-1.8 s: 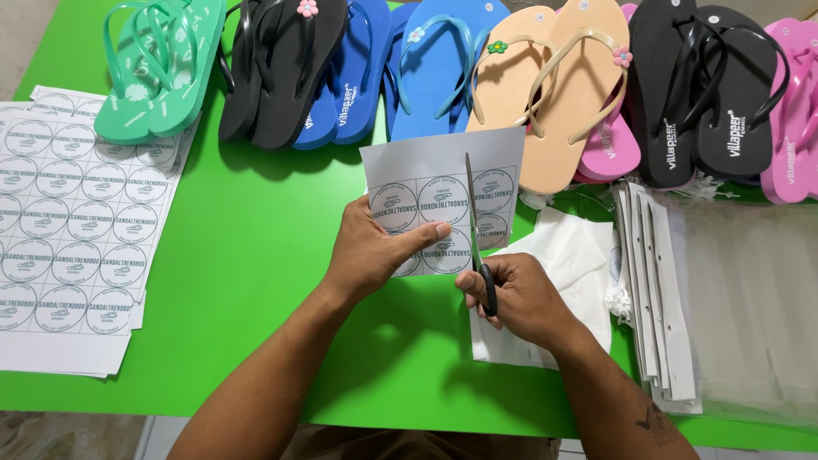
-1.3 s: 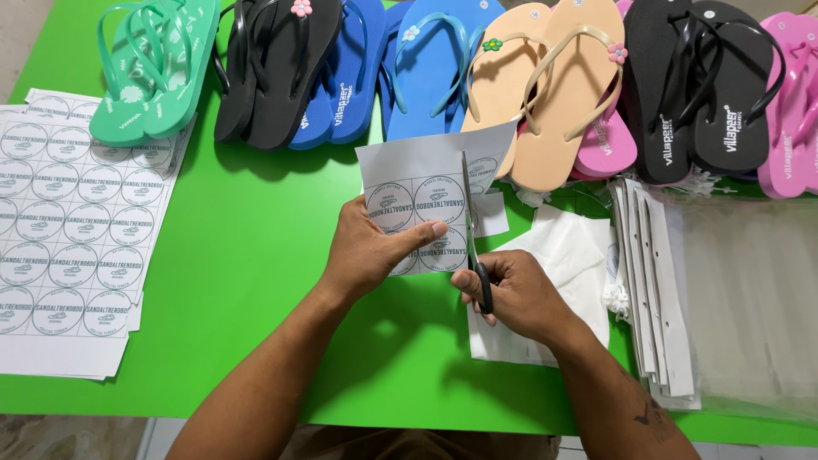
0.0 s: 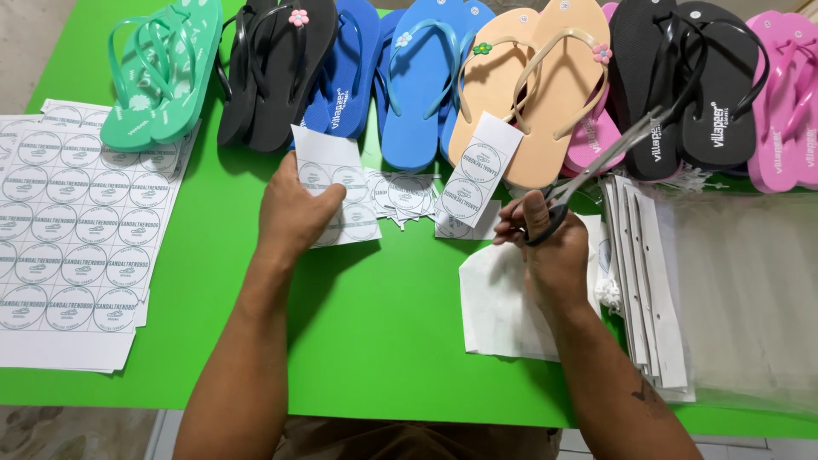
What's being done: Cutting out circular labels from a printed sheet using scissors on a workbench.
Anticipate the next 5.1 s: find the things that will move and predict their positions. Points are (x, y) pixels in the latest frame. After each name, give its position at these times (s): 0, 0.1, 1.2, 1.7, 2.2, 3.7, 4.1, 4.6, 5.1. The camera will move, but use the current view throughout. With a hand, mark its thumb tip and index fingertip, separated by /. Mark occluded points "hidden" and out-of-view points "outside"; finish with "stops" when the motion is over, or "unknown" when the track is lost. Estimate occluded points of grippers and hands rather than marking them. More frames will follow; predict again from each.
black-handled scissors: (575, 185) (590, 197) (479, 217) (587, 181) (588, 198) (454, 252) stops
label sheet section with four circles: (335, 189) (325, 190) (319, 209) stops
label piece with blank margin: (487, 149) (487, 149) (429, 182) (416, 192) (415, 196) (347, 160) (388, 182) (390, 185) (392, 188)
single square-cut circular label: (463, 201) (463, 201) (437, 244) (481, 204) (481, 201) (418, 141) (458, 172) (459, 174) (462, 177)
left hand: (336, 192)/(318, 176) (325, 194)/(301, 179) (423, 197)/(412, 205) (432, 204)/(420, 207) (438, 202)/(423, 213) (372, 162)/(372, 169) (411, 190)/(409, 186) stops
right hand: (533, 189)/(514, 219) (527, 186)/(528, 201) (460, 247)/(483, 220) (527, 193)/(541, 192) (506, 206)/(534, 196) (440, 279)/(442, 315) (433, 287)/(442, 315) (431, 282)/(442, 316) (432, 279)/(442, 315)

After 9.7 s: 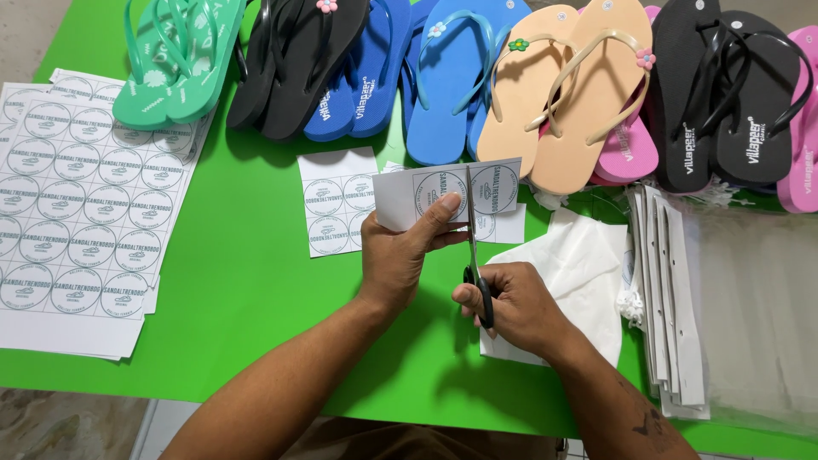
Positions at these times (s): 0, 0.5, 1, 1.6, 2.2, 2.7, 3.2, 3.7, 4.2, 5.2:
black-handled scissors: (474, 252) (475, 251) (472, 250) (496, 244) (558, 195) (561, 196) (550, 202) (549, 201) (529, 206) (484, 247)
label piece with blank margin: (422, 197) (423, 199) (417, 203) (375, 149) (380, 174) (342, 196) stops
single square-cut circular label: (495, 188) (497, 191) (492, 193) (441, 156) (503, 211) (504, 208) (491, 217) (488, 243) (470, 217) (440, 203)
left hand: (461, 197)/(450, 194) (462, 200)/(451, 193) (463, 200)/(452, 185) (416, 169)/(400, 169) (414, 179)/(419, 198) (349, 183)/(407, 226) (475, 205)/(462, 208) (499, 245)/(489, 244) (475, 218)/(466, 225) (453, 192)/(445, 203)
right hand: (451, 286)/(464, 315) (452, 281)/(465, 313) (450, 282)/(467, 318) (459, 283)/(472, 305) (516, 220)/(549, 213) (519, 217)/(550, 213) (510, 226)/(540, 218) (510, 227)/(542, 216) (493, 235)/(524, 217) (470, 270)/(462, 297)

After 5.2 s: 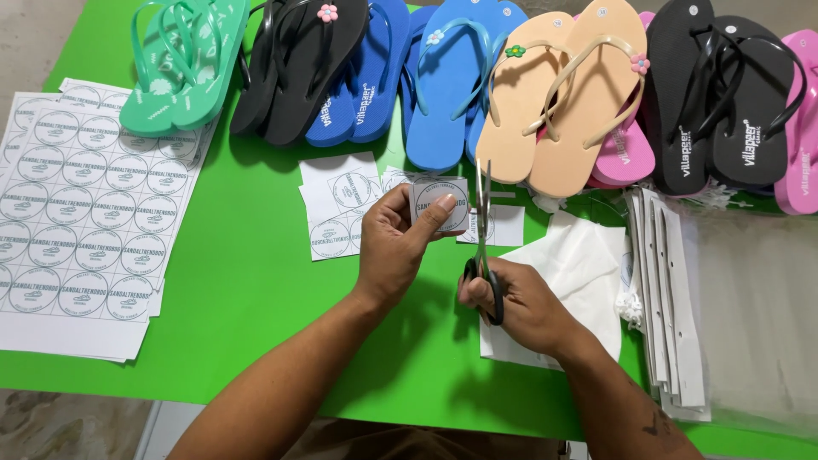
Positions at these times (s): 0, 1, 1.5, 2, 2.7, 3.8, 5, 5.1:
black-handled scissors: (483, 249) (471, 255) (471, 253) (470, 252) (587, 217) (590, 233) (473, 261) (472, 261)
single square-cut circular label: (440, 206) (435, 204) (436, 204) (433, 204) (442, 204) (474, 221) (436, 193) (435, 193)
left hand: (452, 195)/(444, 205) (445, 194)/(440, 202) (445, 193)/(440, 201) (446, 193)/(438, 202) (451, 200)/(443, 209) (488, 229)/(476, 235) (448, 192)/(436, 205) (449, 192)/(437, 203)
right hand: (470, 272)/(462, 298) (459, 283)/(462, 314) (459, 284)/(465, 317) (456, 281)/(464, 318) (560, 226)/(513, 227) (503, 239)/(527, 223) (465, 286)/(467, 319) (464, 287)/(468, 318)

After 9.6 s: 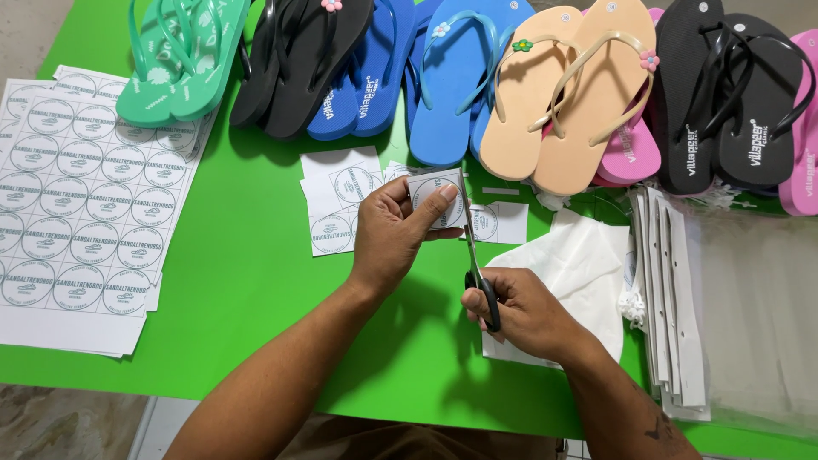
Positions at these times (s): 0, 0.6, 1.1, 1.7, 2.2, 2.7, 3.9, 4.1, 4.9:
black-handled scissors: (473, 253) (475, 250) (599, 221) (597, 227) (600, 228) (597, 230) (474, 265) stops
single square-cut circular label: (436, 199) (439, 201) (467, 229) (477, 224) (482, 219) (480, 220) (441, 190) stops
left hand: (452, 187)/(444, 194) (454, 190)/(446, 197) (486, 223)/(471, 228) (469, 198)/(471, 224) (412, 173)/(474, 221) (492, 228)/(482, 230) (453, 188)/(444, 199) stops
right hand: (460, 288)/(469, 319) (464, 286)/(473, 317) (525, 226)/(540, 220) (505, 238)/(543, 224) (511, 234)/(548, 221) (511, 234)/(546, 221) (464, 292)/(466, 322) stops

